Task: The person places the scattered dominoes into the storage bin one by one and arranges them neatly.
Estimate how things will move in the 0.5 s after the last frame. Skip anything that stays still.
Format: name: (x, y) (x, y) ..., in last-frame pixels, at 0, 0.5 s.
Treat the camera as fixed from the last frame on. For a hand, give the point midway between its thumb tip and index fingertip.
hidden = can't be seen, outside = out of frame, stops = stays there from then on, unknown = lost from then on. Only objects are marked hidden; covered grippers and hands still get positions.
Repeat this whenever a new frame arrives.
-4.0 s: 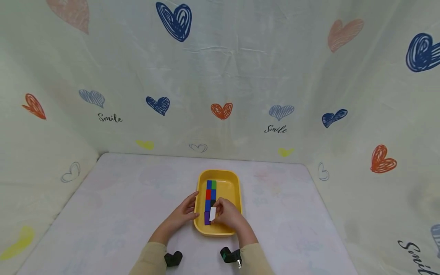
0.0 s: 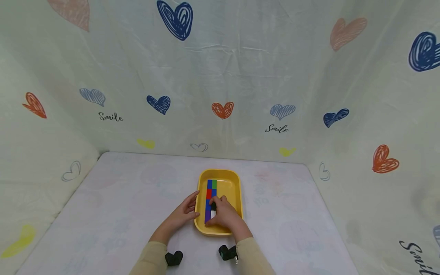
right hand: (204, 217) (212, 211)

